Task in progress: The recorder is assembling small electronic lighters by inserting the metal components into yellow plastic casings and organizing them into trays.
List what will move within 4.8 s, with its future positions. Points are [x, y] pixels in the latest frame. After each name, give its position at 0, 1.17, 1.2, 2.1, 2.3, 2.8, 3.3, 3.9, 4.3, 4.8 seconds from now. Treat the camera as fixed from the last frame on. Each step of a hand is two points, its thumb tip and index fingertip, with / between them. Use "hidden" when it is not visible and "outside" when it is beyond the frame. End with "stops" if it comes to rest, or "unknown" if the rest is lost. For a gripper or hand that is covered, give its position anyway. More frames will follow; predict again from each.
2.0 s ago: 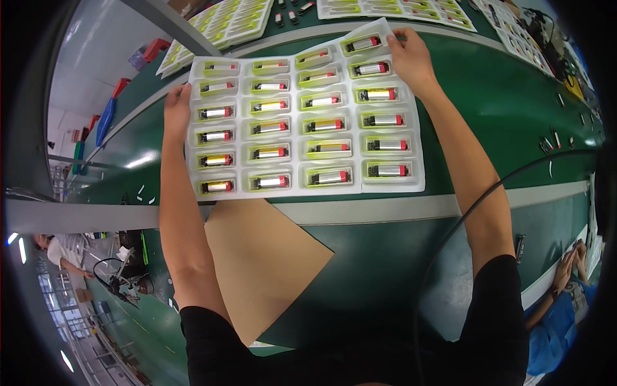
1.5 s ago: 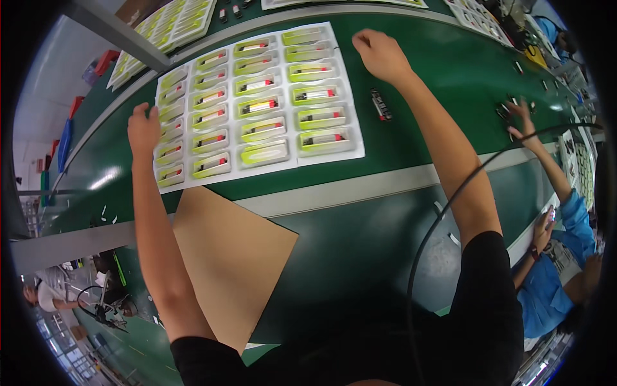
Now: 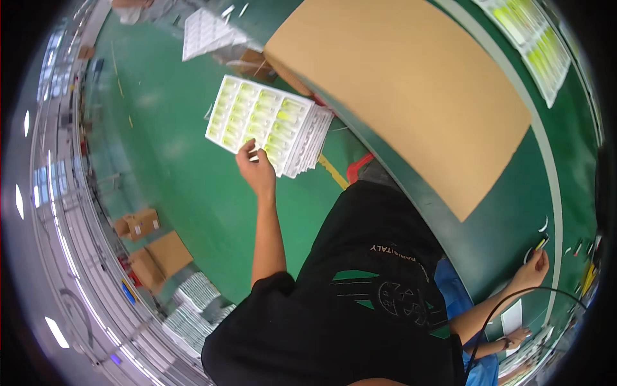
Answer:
white tray of empty yellow casings: [257, 123] [259, 124] [259, 122] [263, 131] [271, 144] [287, 139] [290, 138] [289, 137] [280, 144] [210, 167]
yellow translucent plastic casing: hidden hidden hidden hidden hidden hidden hidden hidden [230, 116] [224, 79]
yellow translucent plastic casing: hidden hidden hidden hidden hidden hidden hidden hidden [256, 110] [195, 122]
left hand: [263, 151]/[256, 143] [259, 164]/[258, 168] [259, 164]/[258, 167] [273, 178]/[279, 170] [288, 185]/[294, 178] [241, 148]/[227, 147] [238, 132]/[234, 137] [239, 127]/[238, 134] [219, 148]/[220, 153] [147, 174]/[149, 175]
right hand: [540, 250]/[543, 251] [396, 179]/[384, 165] [391, 172]/[378, 158] [301, 130]/[302, 131] [312, 135]/[312, 132] [324, 133]/[323, 129] [326, 132]/[325, 128] [330, 129]/[331, 123] [324, 135]/[326, 125] [259, 154]/[266, 143]

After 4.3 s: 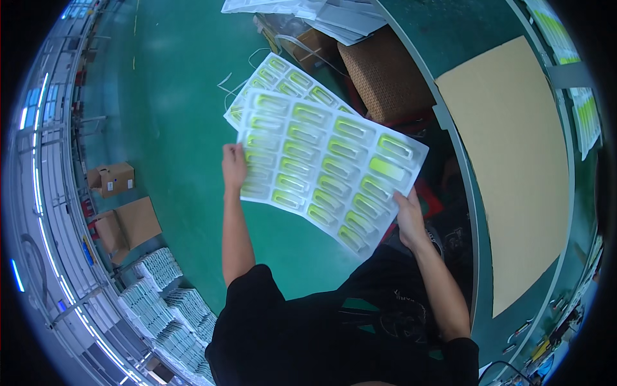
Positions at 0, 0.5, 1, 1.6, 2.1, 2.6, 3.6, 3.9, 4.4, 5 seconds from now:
white tray of empty yellow casings: [323, 169] [223, 183] [487, 205] [535, 245] [512, 224] [527, 253] stops
yellow translucent plastic casing: [265, 104] [303, 65] hidden hidden [572, 134] [597, 190] hidden hidden hidden hidden
yellow translucent plastic casing: [308, 114] [228, 120] hidden [587, 234] [568, 190] [577, 221] stops
left hand: [238, 145]/[237, 149] [130, 163]/[133, 162] outside [579, 132]/[569, 130] [559, 140]/[548, 133] [593, 182]/[598, 181] unknown
right hand: [395, 192]/[395, 176] [345, 233]/[349, 208] [545, 307]/[551, 282] [530, 337]/[529, 329] [536, 333]/[536, 330] [577, 288]/[575, 288] unknown

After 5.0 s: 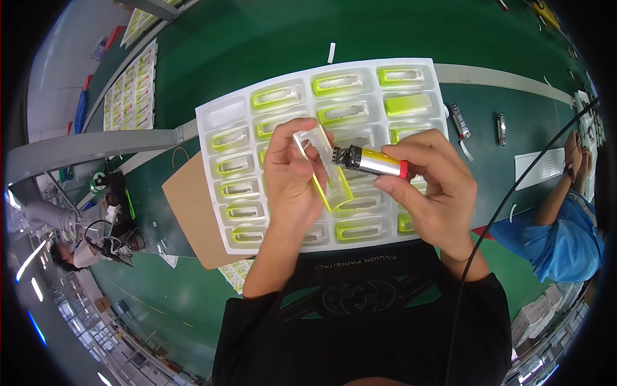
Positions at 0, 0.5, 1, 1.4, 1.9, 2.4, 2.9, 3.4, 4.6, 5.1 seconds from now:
yellow translucent plastic casing: [323, 169] [344, 147] [354, 162] [367, 168] [367, 162] [365, 156] [371, 159] [382, 159] [407, 164] [214, 111]
silver battery component with red cap: [372, 162] [407, 131] [394, 156] [377, 164] [367, 158] [367, 152] hidden hidden hidden [218, 108]
left hand: [307, 163]/[306, 113] [352, 178]/[332, 123] [375, 186]/[341, 143] [383, 185]/[348, 149] [381, 178]/[348, 147] [376, 174]/[341, 144] [358, 167]/[357, 149] [359, 166]/[366, 148] [381, 171]/[392, 139] [214, 113]/[217, 100]
right hand: [379, 183]/[386, 151] [404, 159]/[411, 126] [400, 171]/[404, 142] [398, 182]/[393, 153] [397, 174]/[387, 144] [383, 163]/[387, 132] [386, 171]/[387, 150] [389, 166]/[391, 152] [410, 177]/[417, 140] [463, 135]/[470, 118]

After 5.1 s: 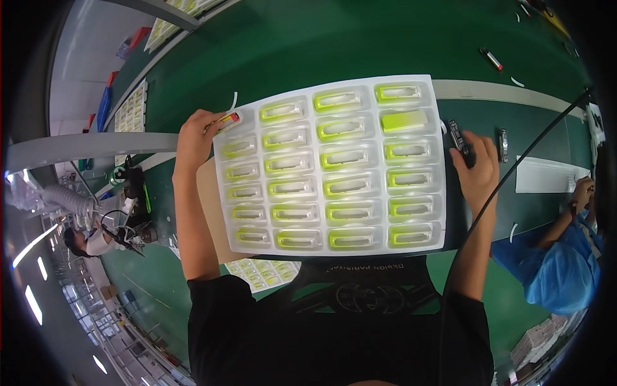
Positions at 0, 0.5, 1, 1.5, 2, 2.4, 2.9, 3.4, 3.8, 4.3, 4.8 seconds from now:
yellow translucent plastic casing: [222, 124] [244, 116] [241, 120] [238, 125] stops
silver battery component with red cap: [225, 122] [229, 123] [234, 124] [240, 125] stops
yellow translucent plastic casing: [282, 111] [282, 111] [269, 120] [314, 142] [345, 152] [365, 171] [363, 158] [360, 157] [366, 172] [367, 161] [364, 142]
silver battery component with red cap: [459, 139] [459, 138] [422, 140] [369, 167] [390, 159] [377, 173] [389, 161] [383, 167] [373, 173] [367, 161] [366, 144]
left hand: [222, 125]/[225, 114] [253, 120]/[254, 101] [267, 143]/[267, 101] [356, 169]/[342, 133] [349, 170]/[336, 134] [370, 193]/[351, 151] [357, 174]/[351, 127] [366, 182]/[374, 130] [380, 188]/[381, 144] [378, 179]/[376, 136] [366, 148]/[368, 125]
right hand: [459, 151]/[466, 134] [468, 145]/[458, 127] [438, 148]/[416, 123] [384, 195]/[378, 158] [398, 180]/[404, 150] [395, 188]/[389, 162] [400, 182]/[402, 149] [398, 187]/[392, 157] [395, 186]/[385, 157] [386, 165]/[388, 131] [384, 148]/[395, 123]

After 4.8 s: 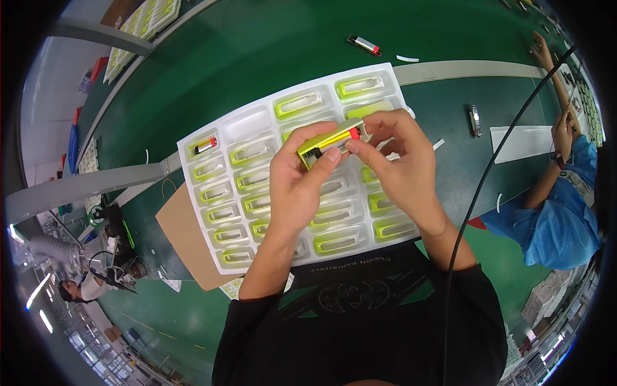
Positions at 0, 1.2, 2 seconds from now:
yellow translucent plastic casing: [332, 143] [331, 165] [242, 114]
silver battery component with red cap: [335, 144] hidden [245, 113]
silver battery component with red cap: [364, 44] [364, 44] [316, 55]
left hand: [334, 149]/[333, 124] [325, 168]/[323, 152] [234, 123]/[229, 112]
right hand: [353, 146]/[361, 118] [348, 169]/[350, 153] [321, 64]/[332, 53]

